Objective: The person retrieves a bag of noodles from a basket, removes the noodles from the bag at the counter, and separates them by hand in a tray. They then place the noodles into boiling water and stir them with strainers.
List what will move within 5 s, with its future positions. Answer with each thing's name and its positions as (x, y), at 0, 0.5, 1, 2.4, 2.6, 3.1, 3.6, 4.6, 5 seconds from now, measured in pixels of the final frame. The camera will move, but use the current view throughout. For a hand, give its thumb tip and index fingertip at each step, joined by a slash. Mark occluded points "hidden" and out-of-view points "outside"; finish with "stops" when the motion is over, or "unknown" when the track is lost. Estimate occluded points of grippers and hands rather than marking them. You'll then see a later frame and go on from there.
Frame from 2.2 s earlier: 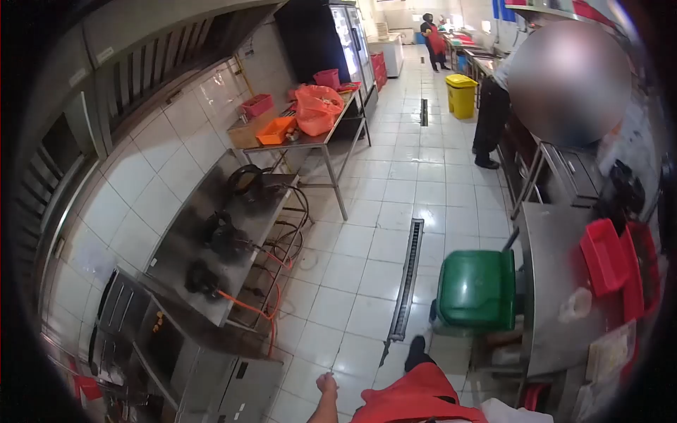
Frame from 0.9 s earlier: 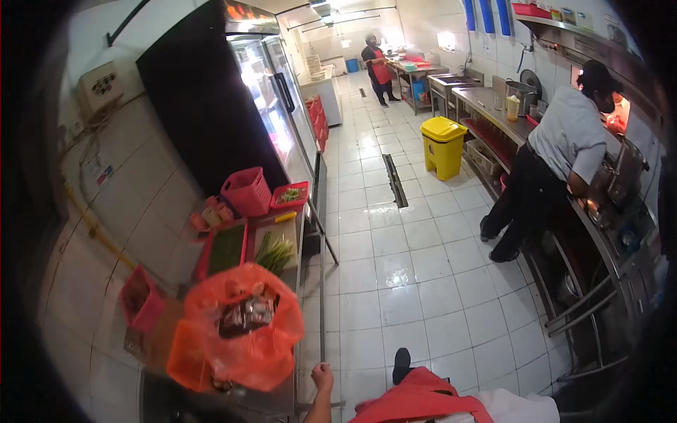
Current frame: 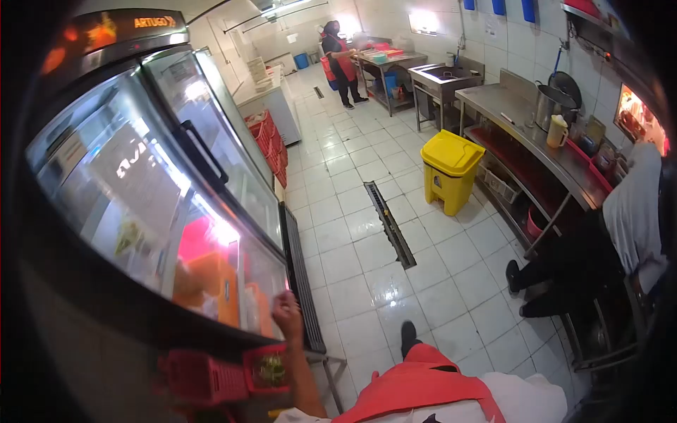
black-framed glass fridge door with paper notice: (159, 211) (155, 202) (157, 193) (148, 240) (144, 245) (177, 217) (146, 195) (236, 204) (217, 167)
left hand: (289, 295)/(290, 296) (215, 168)/(193, 175) (217, 169)/(203, 184) (307, 220)/(309, 228) (284, 226)/(285, 235) (228, 202)/(231, 210) (242, 193)/(242, 206) (242, 181)/(244, 187) (251, 166)/(254, 171)
right hand: (492, 378)/(493, 381) (413, 228)/(419, 231) (410, 209)/(413, 209) (328, 224)/(329, 223) (348, 198)/(350, 197) (332, 191)/(334, 194) (344, 182)/(347, 183) (350, 186)/(351, 186) (366, 184)/(370, 186)

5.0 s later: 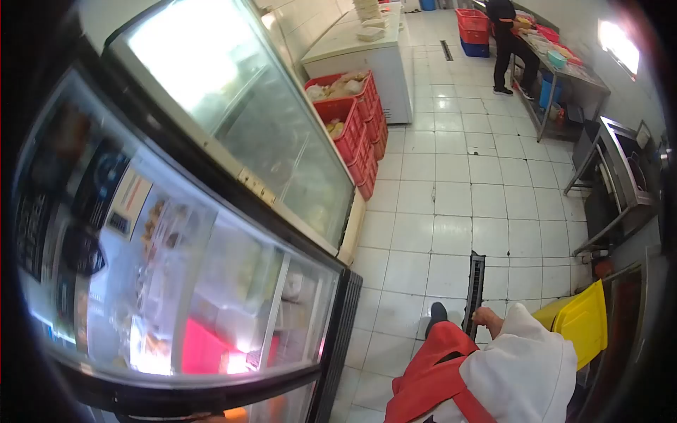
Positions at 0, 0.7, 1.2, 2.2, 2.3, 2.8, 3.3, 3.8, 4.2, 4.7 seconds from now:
knotted white plastic bag: hidden (313, 92) (313, 92) (313, 92) (313, 92) (310, 95) (313, 98) (315, 82) (315, 96) (321, 104)
left hand: (274, 367)/(280, 363) (359, 277)/(363, 284) (355, 166)/(357, 171) (323, 107)/(318, 115) stops
right hand: (474, 320)/(477, 321) (463, 218)/(463, 220) (490, 180)/(490, 182) (366, 79)/(365, 80) (353, 78)/(353, 79) (314, 94)/(307, 93) (317, 94)/(316, 93) (314, 74)/(311, 74) (314, 82)/(308, 82) (324, 93)/(318, 91)

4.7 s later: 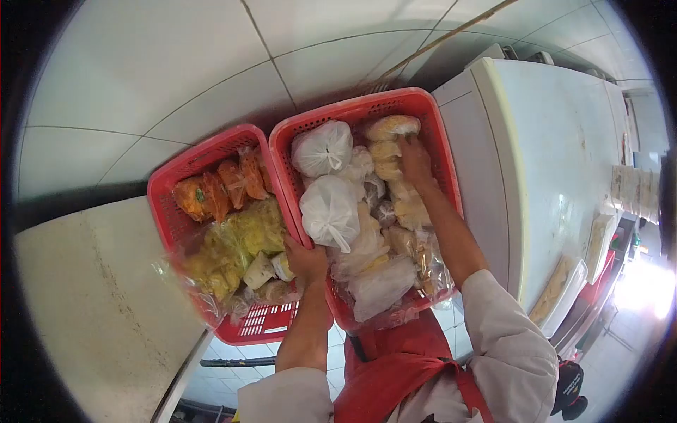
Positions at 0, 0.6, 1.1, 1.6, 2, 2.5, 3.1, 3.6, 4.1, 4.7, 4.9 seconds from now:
clear bag of noodles: (391, 128) (383, 127) (385, 128) (405, 133) (385, 123) (384, 133) (384, 133) (384, 133) hidden hidden hidden
clear bag of noodles with orange marks: (385, 150) (385, 150) (385, 150) (385, 150) (385, 150) (387, 151) (558, 267) (543, 372) (524, 389) stops
left hand: (318, 236)/(285, 235) (316, 240)/(287, 234) (318, 237)/(285, 234) (319, 237)/(287, 236) (315, 238)/(287, 236) (317, 238)/(288, 235) (324, 240)/(288, 228) (346, 230)/(339, 208) (535, 370)/(537, 347) (531, 388)/(534, 374) (533, 387)/(536, 370)
right hand: (400, 158)/(402, 136) (404, 128)/(400, 113) (411, 124)/(408, 111) (441, 112)/(441, 105) (405, 117)/(403, 108) (402, 150)/(399, 140) (600, 285)/(599, 263) (559, 389)/(562, 376) (535, 407)/(539, 397) (516, 413)/(525, 395) (516, 414)/(529, 396)

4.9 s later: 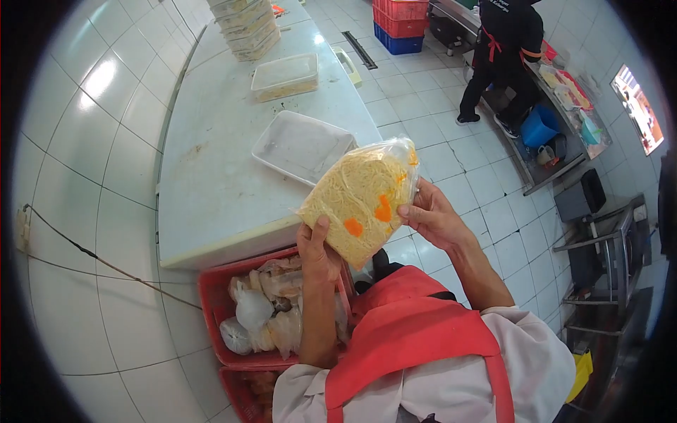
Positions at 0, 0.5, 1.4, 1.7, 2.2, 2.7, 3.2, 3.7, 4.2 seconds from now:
clear bag of noodles with orange marks: (360, 201) (346, 212) (563, 295) (580, 372) (556, 415) outside hidden hidden hidden
left hand: (324, 219)/(326, 203) (316, 230)/(315, 212) (537, 302)/(537, 275) (573, 363)/(577, 351) (559, 406)/(558, 403) outside outside/(519, 421) outside outside
right hand: (402, 209)/(391, 179) (383, 230)/(370, 197) (547, 326)/(560, 295) (564, 385)/(577, 375) (551, 422)/(553, 417) outside unknown

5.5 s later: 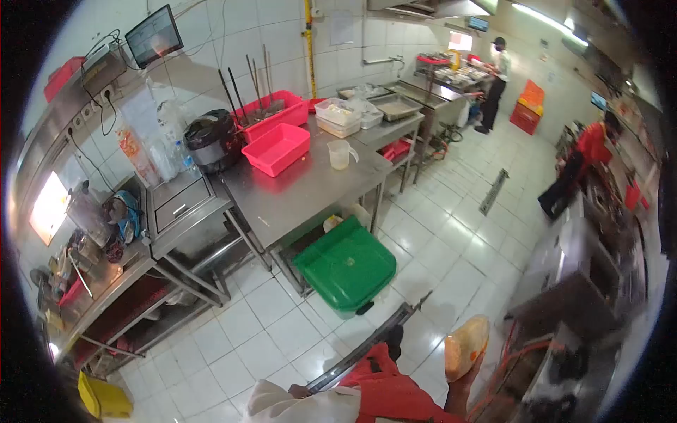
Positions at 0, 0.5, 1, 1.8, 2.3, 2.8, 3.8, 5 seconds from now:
clear bag of noodles with orange marks: (465, 348) (492, 229) (443, 132) (400, 97) (378, 89) (326, 90) (329, 94) (326, 98)
left hand: (310, 390)/(306, 392) (401, 234)/(397, 233) (400, 160)/(393, 162) (335, 96)/(331, 99) (338, 113)/(335, 113) (320, 84)/(316, 83) (321, 87)/(320, 87) (318, 92)/(317, 92)
right hand: (486, 353)/(472, 340) (504, 228)/(492, 227) (442, 128)/(435, 134) (409, 92)/(404, 98) (386, 87)/(383, 87) (332, 96)/(327, 89) (325, 88)/(326, 85) (328, 91)/(328, 90)

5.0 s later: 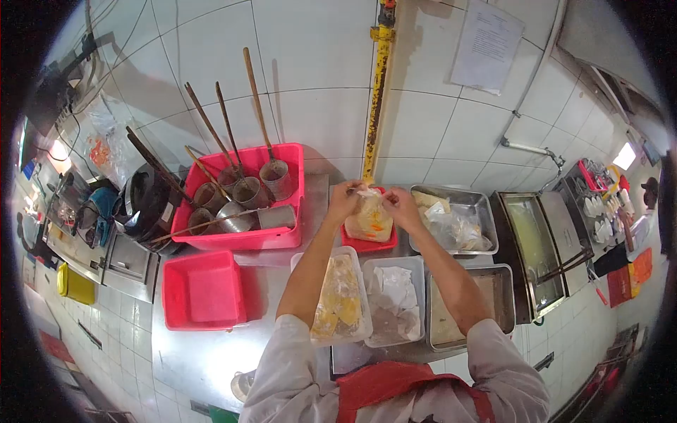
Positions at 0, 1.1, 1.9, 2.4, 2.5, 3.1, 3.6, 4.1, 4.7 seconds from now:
clear bag of noodles with orange marks: (369, 217) (371, 214) (417, 203) (484, 313) (488, 317) (476, 334) (472, 329) (473, 326) (435, 291)
left hand: (363, 192)/(364, 189) (352, 188)/(354, 189) (414, 195)/(400, 168) (483, 307)/(475, 284) (486, 309)/(481, 292) (479, 312)/(469, 310) (465, 315)/(453, 308) (473, 301)/(467, 297) (431, 281)/(440, 286)
right hand: (382, 203)/(384, 199) (396, 198)/(394, 199) (435, 208)/(436, 192) (501, 308)/(492, 305) (508, 312)/(501, 309) (496, 326)/(489, 323) (491, 328)/(486, 323) (494, 321)/(489, 315) (498, 316)/(493, 313)

